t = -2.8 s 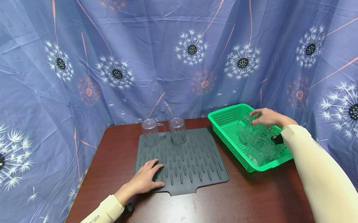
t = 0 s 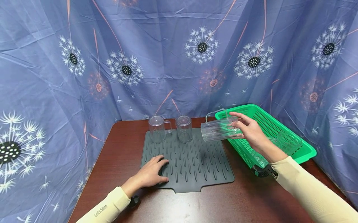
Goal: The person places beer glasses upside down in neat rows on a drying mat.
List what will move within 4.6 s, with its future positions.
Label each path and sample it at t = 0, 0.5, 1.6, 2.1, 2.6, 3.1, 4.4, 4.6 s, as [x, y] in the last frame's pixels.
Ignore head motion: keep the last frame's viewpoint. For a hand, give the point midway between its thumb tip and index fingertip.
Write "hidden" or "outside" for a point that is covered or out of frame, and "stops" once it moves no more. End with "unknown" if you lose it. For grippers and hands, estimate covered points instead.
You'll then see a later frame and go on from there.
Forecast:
clear beer glass with handle: [220, 129] [212, 138] [199, 149] [195, 153] [193, 153] [190, 155] stops
left hand: [171, 170] [171, 170] [178, 158] [185, 153] [185, 152] [183, 152] [188, 151] [190, 149]
right hand: [234, 117] [223, 126] [211, 140] [207, 143] [206, 144] [204, 147] [213, 151] [218, 151]

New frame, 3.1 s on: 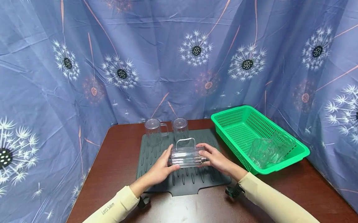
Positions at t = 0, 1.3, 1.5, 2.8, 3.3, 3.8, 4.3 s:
clear beer glass with handle: [187, 157] [186, 157] [186, 156] [195, 145] [201, 134] [202, 129] [202, 127]
left hand: [180, 154] [185, 153] [187, 151] [201, 138] [208, 130] [210, 124] [209, 121]
right hand: [200, 149] [209, 153] [214, 152] [240, 145] [249, 142] [249, 143] [249, 146]

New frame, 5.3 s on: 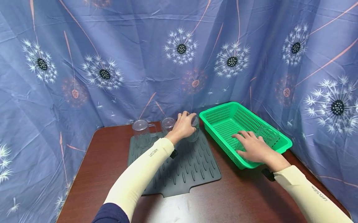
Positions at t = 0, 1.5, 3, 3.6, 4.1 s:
left hand: [200, 121] [199, 125] [179, 158] [174, 170] [172, 174]

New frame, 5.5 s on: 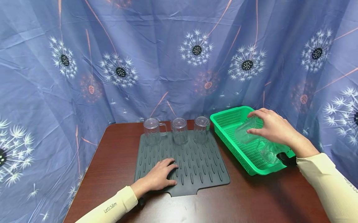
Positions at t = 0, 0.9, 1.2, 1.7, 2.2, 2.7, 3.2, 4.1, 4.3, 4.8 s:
clear beer glass with handle: [250, 131] [232, 128] [224, 132] [213, 140] [206, 146] [200, 151] [196, 154] [187, 159] [186, 159] [184, 158]
right hand: [251, 125] [237, 121] [229, 125] [222, 131] [215, 136] [210, 142] [206, 145] [197, 150] stops

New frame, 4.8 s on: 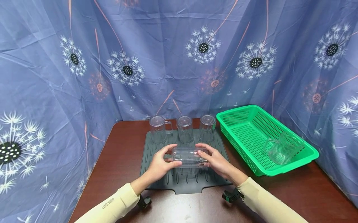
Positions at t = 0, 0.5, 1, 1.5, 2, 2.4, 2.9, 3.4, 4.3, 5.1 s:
clear beer glass with handle: [189, 157] [181, 156] [166, 152] [155, 152] stops
left hand: [182, 153] [174, 150] [165, 146] [160, 144] [158, 145] [159, 146] [160, 146] [161, 145] [175, 155] [189, 166]
right hand: [200, 149] [200, 148] [205, 146] [210, 145] [212, 146] [212, 146] [212, 148] [211, 147] [216, 143] [220, 140]

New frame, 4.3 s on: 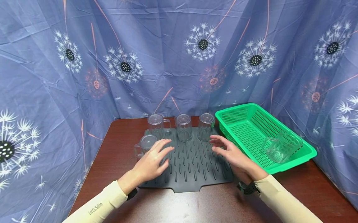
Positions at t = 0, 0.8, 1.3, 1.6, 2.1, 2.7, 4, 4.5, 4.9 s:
left hand: [174, 154] [188, 164] [189, 172] stops
right hand: [214, 142] [219, 139] [221, 136] [226, 133] [236, 128] [251, 124] [275, 130] [279, 137] [279, 138]

